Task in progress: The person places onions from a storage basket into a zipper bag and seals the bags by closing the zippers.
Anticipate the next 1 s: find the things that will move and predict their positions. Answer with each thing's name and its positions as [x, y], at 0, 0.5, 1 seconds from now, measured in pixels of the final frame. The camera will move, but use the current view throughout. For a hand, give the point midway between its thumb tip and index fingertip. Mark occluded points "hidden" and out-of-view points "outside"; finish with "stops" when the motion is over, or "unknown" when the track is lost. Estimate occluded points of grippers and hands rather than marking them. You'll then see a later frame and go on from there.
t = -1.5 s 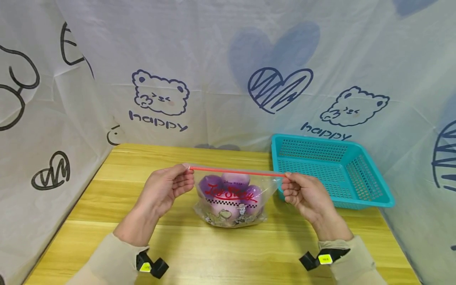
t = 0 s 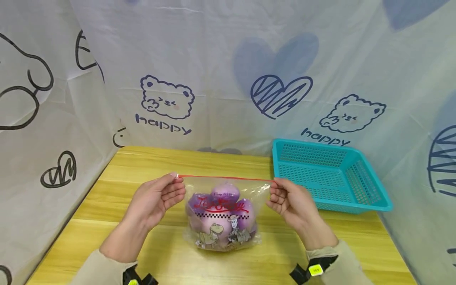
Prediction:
clear printed zipper bag of purple onions: [222, 215] [223, 202] [223, 195]
left hand: [180, 174] [188, 158] [194, 160]
right hand: [269, 178] [262, 163] [253, 162]

